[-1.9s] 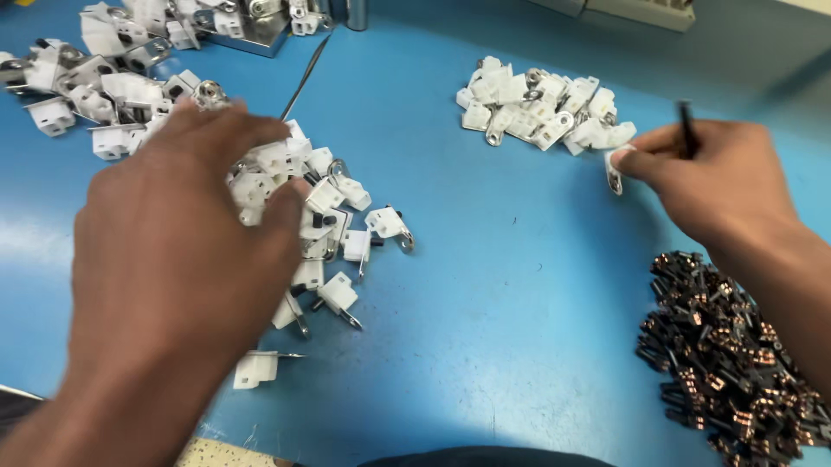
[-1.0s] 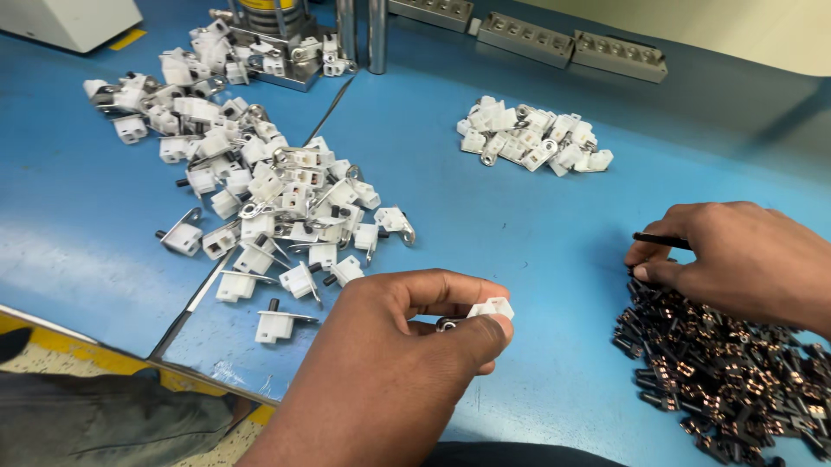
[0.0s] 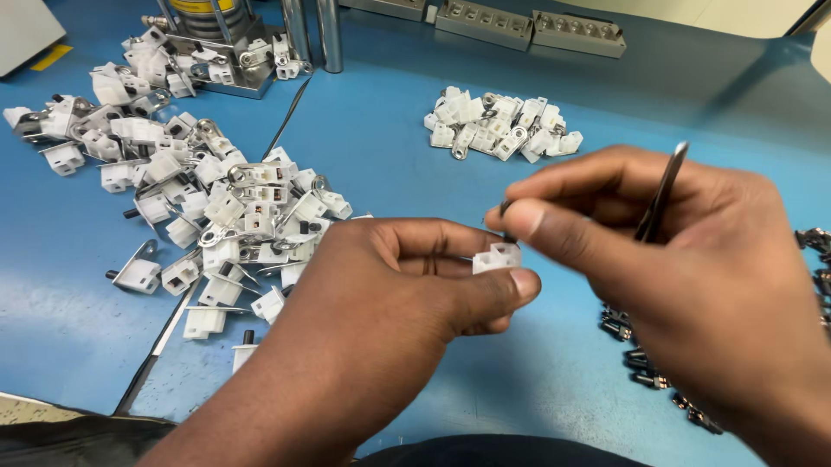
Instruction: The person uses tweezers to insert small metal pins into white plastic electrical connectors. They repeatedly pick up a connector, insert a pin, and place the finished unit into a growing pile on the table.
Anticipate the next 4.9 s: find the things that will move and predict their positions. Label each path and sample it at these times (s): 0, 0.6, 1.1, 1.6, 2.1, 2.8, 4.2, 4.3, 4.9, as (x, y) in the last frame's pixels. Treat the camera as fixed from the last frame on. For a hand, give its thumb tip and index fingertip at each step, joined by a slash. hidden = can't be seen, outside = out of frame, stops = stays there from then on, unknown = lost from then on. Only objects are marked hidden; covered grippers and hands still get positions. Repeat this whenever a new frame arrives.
metal tweezers: (660, 197) (652, 151) (666, 142) (564, 130) (578, 275) (587, 206) (569, 153) (510, 130) (643, 114)
white connector with metal tab: (496, 261) (490, 279) (525, 283) (256, 165) (283, 161) stops
white connector with metal tab: hidden hidden hidden (540, 149) (510, 294) (522, 314) (470, 282) (454, 282) (385, 213)
small black and copper pin: (506, 221) (506, 272) hidden hidden hidden hidden hidden hidden hidden
left hand: (517, 286)/(499, 288) (516, 307)/(493, 313) (551, 306)/(526, 305) (272, 190)/(264, 144) (510, 323)/(501, 311) (559, 345)/(538, 341) (479, 321)/(475, 326) (463, 310)/(461, 318) (396, 238)/(394, 228)
right hand: (551, 233)/(544, 216) (664, 92)/(630, 85) (604, 129)/(584, 110) (537, 154)/(561, 134) (548, 290)/(555, 310) (565, 234)/(570, 222) (577, 57)/(559, 79) (424, 45)/(442, 70) (598, 132)/(586, 131)

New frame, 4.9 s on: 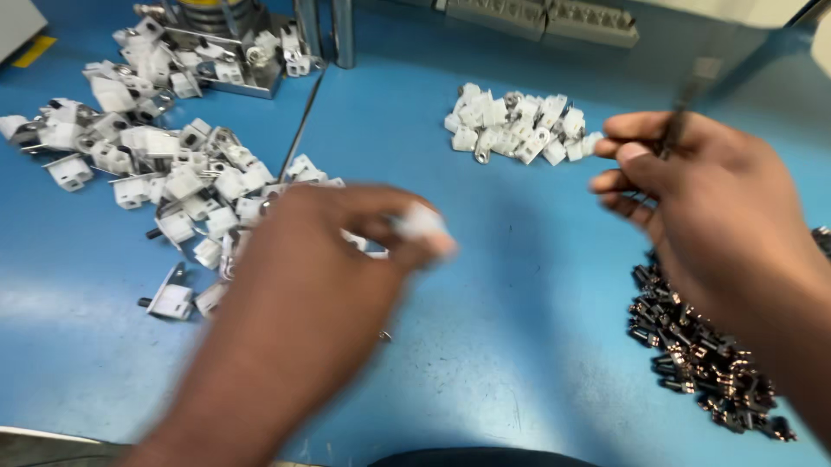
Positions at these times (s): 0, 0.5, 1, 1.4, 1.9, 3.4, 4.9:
metal tweezers: (678, 123) (613, 89) (662, 226) (728, 212) (681, 204) (733, 282) (579, 130)
white connector with metal tab: (418, 226) (324, 193) (363, 202) stops
white connector with metal tab: hidden (584, 121) (559, 308) (569, 321) (609, 341) (629, 258) (324, 213)
left hand: (435, 255)/(427, 241) (331, 215)/(313, 138) (585, 326)/(557, 304) (600, 340)/(579, 326) (646, 377)/(601, 340) (644, 268)/(597, 278) (345, 229)/(315, 202)
right hand: (631, 140)/(615, 137) (587, 105)/(601, 123) (692, 246)/(642, 259) (692, 246)/(701, 246) (653, 246)/(659, 242) (654, 263)/(650, 253) (562, 163)/(586, 135)

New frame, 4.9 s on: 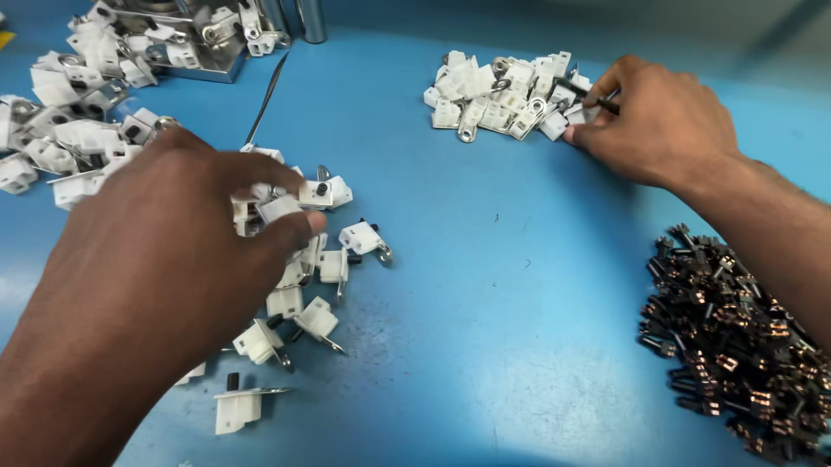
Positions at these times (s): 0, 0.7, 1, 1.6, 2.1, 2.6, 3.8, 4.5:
metal tweezers: (591, 97) (754, 207) (700, 188) (680, 274) (678, 180) (732, 202) (779, 193) (696, 236)
white connector with metal tab: (278, 208) (294, 225) stops
white connector with metal tab: (578, 115) (537, 339) (555, 314) (542, 276) (532, 276) (541, 187) (480, 259) (451, 277)
small black and copper pin: hidden hidden hidden hidden (578, 155) (578, 155) (634, 276) (558, 267)
left hand: (309, 224)/(278, 195) (598, 361)/(564, 318) (612, 322)/(599, 318) (594, 284)/(601, 298) (583, 295)/(568, 279) (590, 213)/(574, 216) (614, 265)/(616, 303) (548, 244)/(507, 319)
right hand: (571, 136)/(600, 103) (683, 254)/(700, 255) (680, 226)/(680, 217) (618, 282)/(599, 255) (657, 180)/(613, 212) (683, 203)/(660, 220) (661, 267)/(656, 225) (594, 251)/(591, 238)

